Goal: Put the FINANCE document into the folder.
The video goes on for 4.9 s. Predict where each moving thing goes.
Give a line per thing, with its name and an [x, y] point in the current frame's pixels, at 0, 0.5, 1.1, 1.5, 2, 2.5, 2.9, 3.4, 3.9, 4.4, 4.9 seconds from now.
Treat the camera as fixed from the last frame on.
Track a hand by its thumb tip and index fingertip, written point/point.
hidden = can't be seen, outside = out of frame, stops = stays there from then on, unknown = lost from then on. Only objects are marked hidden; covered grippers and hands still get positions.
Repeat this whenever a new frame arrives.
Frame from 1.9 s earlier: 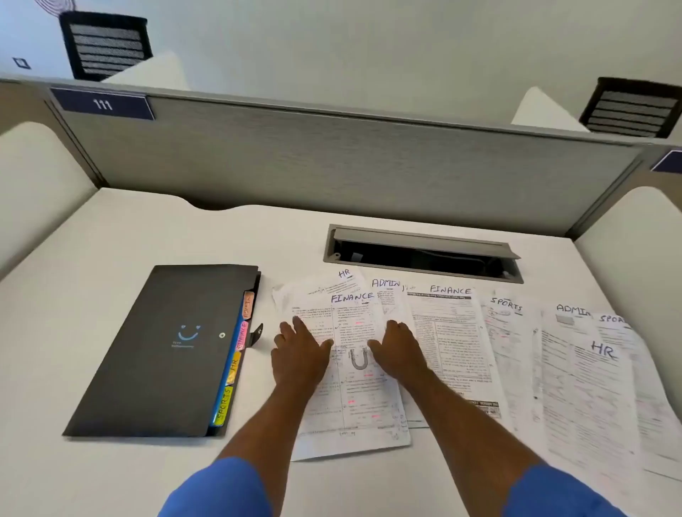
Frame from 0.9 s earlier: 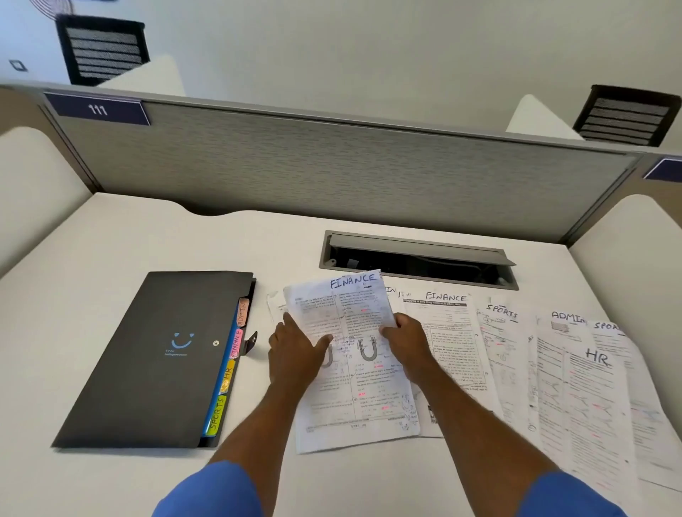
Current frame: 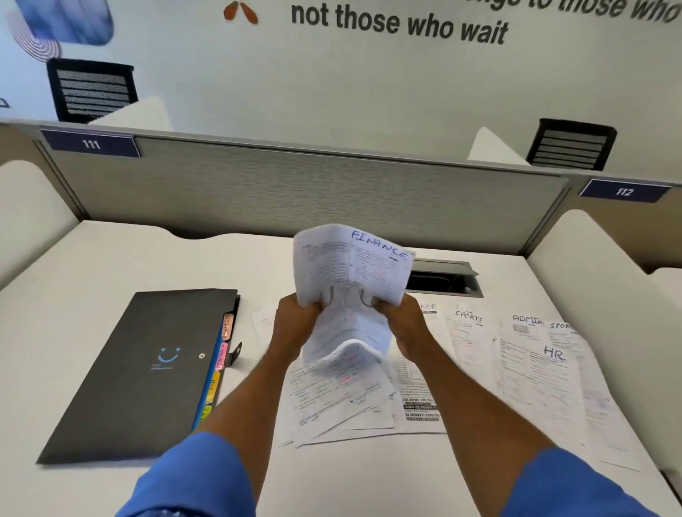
black expanding folder with smiley and colored tabs: [147, 372] [147, 372] [147, 372] [147, 372] [147, 372] [147, 372] [147, 372] [147, 372] [146, 357] [189, 340] [203, 330]
FINANCE document with U-shaped diagrams: [350, 295] [334, 293] [298, 326] [280, 342] [282, 338] [286, 336] [284, 336] [285, 336] [279, 312] [265, 251] [260, 243]
left hand: [326, 302]/[321, 310] [310, 298]/[306, 296] [224, 334]/[234, 335] [221, 341]/[216, 327] [229, 334]/[221, 327] [223, 331]/[225, 325] [226, 331]/[228, 320] [224, 332]/[225, 326] [200, 312]/[201, 299] [188, 265]/[197, 242] [197, 250]/[204, 228]
right hand: [369, 305]/[371, 299] [369, 313]/[365, 310] [333, 326]/[327, 319] [313, 341]/[306, 335] [314, 338]/[308, 332] [317, 337]/[312, 328] [315, 337]/[309, 330] [317, 335]/[312, 328] [313, 315]/[306, 305] [307, 253]/[301, 253] [300, 235]/[300, 240]

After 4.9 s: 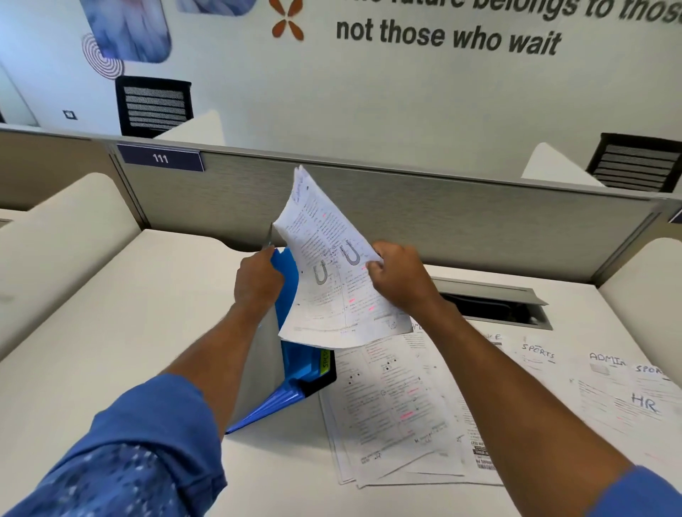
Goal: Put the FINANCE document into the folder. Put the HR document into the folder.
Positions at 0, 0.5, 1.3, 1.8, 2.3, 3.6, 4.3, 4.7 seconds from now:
black expanding folder with smiley and colored tabs: [266, 352] [270, 348] [271, 344] [274, 344] [285, 339] [234, 350] stops
FINANCE document with U-shaped diagrams: [336, 269] [334, 278] [320, 296] [319, 298] [315, 310] [290, 342] hidden hidden
left hand: [265, 270]/[271, 247] [275, 270]/[285, 262] [281, 266]/[283, 253] [284, 271]/[288, 252] [300, 268]/[300, 255] [284, 298]/[286, 313] [315, 324]/[311, 319] [353, 375]/[325, 370]
right hand: [375, 261]/[377, 267] [372, 266]/[366, 260] [354, 289]/[346, 278] [350, 288]/[341, 282] [325, 312]/[326, 305] [372, 327]/[369, 325] [391, 339]/[396, 334] [404, 365]/[422, 357]

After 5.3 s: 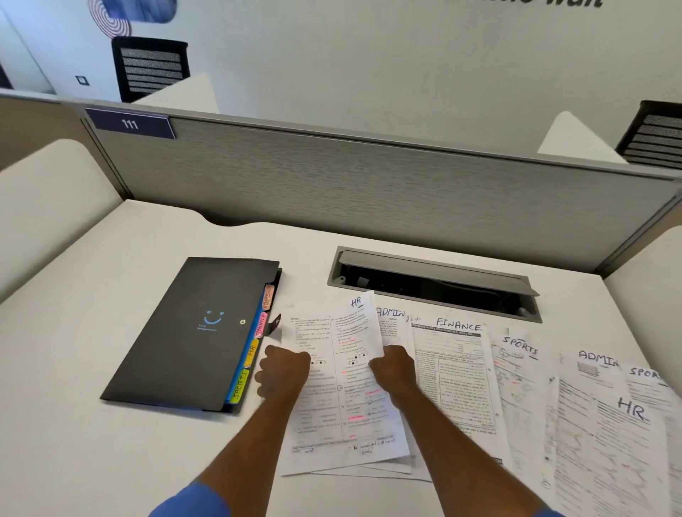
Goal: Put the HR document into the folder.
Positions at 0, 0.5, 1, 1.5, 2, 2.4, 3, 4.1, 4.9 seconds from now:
black expanding folder with smiley and colored tabs: [196, 332] [196, 332] [196, 332] [196, 332] [196, 332] [196, 332] [196, 332] [196, 332] [186, 320]
HR document with dot diagrams and pink marks: [336, 382] [358, 318] [377, 316] [375, 305] [340, 319] [315, 330] [299, 336] [301, 332] [292, 305]
left hand: [303, 360]/[280, 359] [317, 307]/[319, 301] [339, 325]/[341, 316] [330, 304]/[333, 309] [288, 310]/[297, 305] [247, 339]/[254, 339] [260, 331]/[254, 323] [254, 336]/[265, 316] [227, 301]/[237, 288]
right hand: [375, 364]/[373, 359] [395, 322]/[392, 310] [411, 334]/[407, 323] [413, 330]/[408, 324] [388, 328]/[376, 320] [366, 339]/[354, 331] [348, 340]/[341, 334] [348, 340]/[341, 332] [344, 315]/[336, 311]

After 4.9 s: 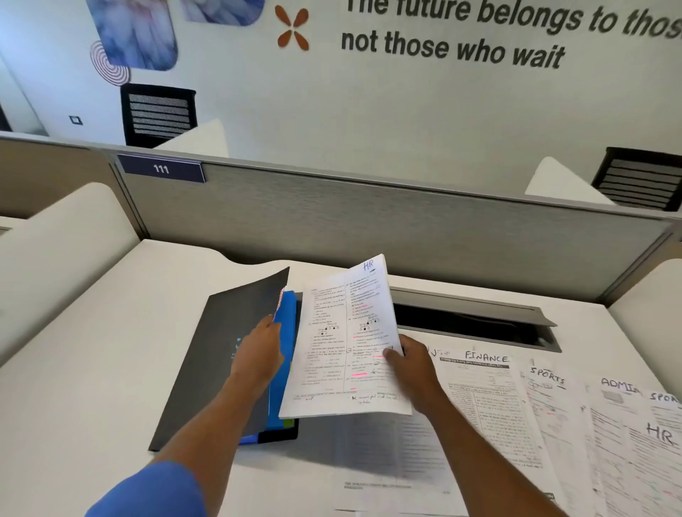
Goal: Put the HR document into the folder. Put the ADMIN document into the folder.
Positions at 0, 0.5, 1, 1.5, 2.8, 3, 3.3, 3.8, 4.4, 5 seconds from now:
black expanding folder with smiley and colored tabs: [226, 362] [233, 353] [249, 351] [259, 351] [259, 368] stops
HR document with dot diagrams and pink marks: [346, 343] [318, 333] [309, 339] [302, 344] hidden hidden hidden hidden hidden hidden
ADMIN document with two text columns: [394, 432] [394, 432] [394, 432] [394, 432] [394, 432] [394, 432] [414, 428] [429, 417] [493, 325] [499, 356]
left hand: [271, 342]/[277, 327] [269, 325]/[273, 309] [291, 324]/[294, 311] [296, 325]/[294, 303] [348, 363]/[350, 350] [365, 389]/[363, 378] [374, 426]/[358, 413] [389, 408]/[357, 402] [438, 328]/[429, 321] [447, 363]/[440, 355]
right hand: [389, 352]/[380, 347] [357, 336]/[351, 336] [331, 335]/[327, 335] [314, 349]/[312, 335] [414, 384]/[418, 368] [437, 400]/[447, 390] [444, 409]/[458, 396] [450, 405]/[442, 400] [508, 337]/[500, 326] [502, 368]/[501, 361]

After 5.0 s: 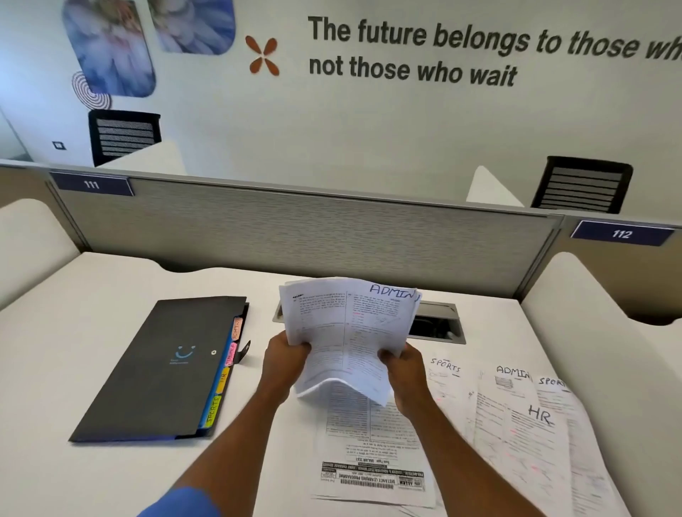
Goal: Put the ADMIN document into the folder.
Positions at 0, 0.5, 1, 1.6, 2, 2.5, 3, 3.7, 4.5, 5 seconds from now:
black expanding folder with smiley and colored tabs: [167, 367] [167, 367] [167, 367] [167, 367] [167, 367] [167, 367] [164, 365] [160, 356] [167, 357] [178, 356]
ADMIN document with two text columns: [346, 338] [340, 328] [304, 340] [266, 350] [272, 359] [274, 351] [273, 345] [232, 333] [222, 337] [217, 343]
left hand: [309, 348]/[312, 343] [298, 340]/[301, 339] [261, 349]/[266, 338] [218, 359]/[232, 346] [216, 366]/[231, 365] [220, 362]/[218, 354] [208, 351]/[208, 349] [189, 328]/[194, 336] [196, 326]/[201, 327] [201, 325]/[206, 325]
right hand: [376, 354]/[374, 348] [369, 359]/[364, 350] [338, 363]/[331, 350] [302, 355]/[297, 352] [308, 358]/[300, 357] [310, 354]/[304, 352] [308, 349]/[302, 347] [269, 331]/[262, 329] [247, 332]/[249, 325] [235, 344]/[237, 333]

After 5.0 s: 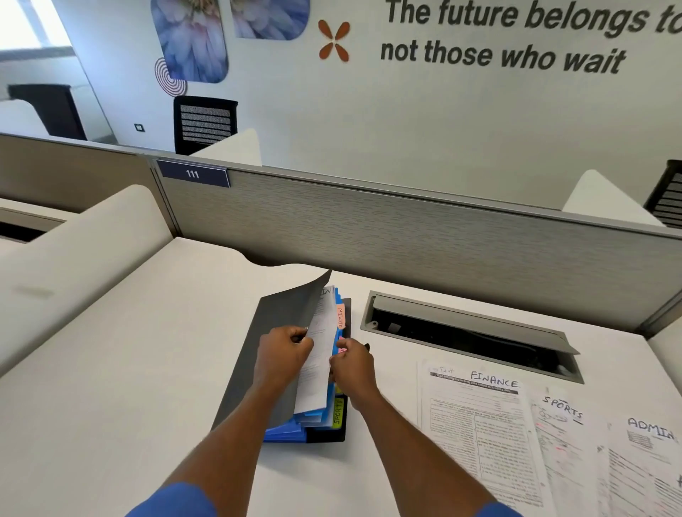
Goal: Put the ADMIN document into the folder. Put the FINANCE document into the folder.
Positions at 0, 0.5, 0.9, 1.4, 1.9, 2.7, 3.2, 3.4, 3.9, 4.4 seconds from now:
FINANCE document with black banners: [483, 445] [483, 445] [483, 445] [483, 445] [488, 460] [498, 367] [492, 368] [480, 368] [429, 373] [407, 374]
left hand: [309, 335]/[311, 334] [316, 342]/[317, 341] [334, 358]/[334, 364] [404, 391]/[394, 371] [450, 428]/[418, 411] [451, 361]/[455, 344] [449, 371]/[450, 359] [433, 364]/[433, 352] [364, 381]/[379, 375] [345, 361]/[345, 358]
right hand: [336, 355]/[336, 343] [331, 365]/[333, 353] [366, 369]/[362, 375] [482, 405]/[483, 412] [520, 442]/[541, 439] [536, 373]/[529, 362] [532, 388]/[525, 375] [520, 388]/[509, 371] [475, 389]/[462, 377] [449, 387]/[438, 378]

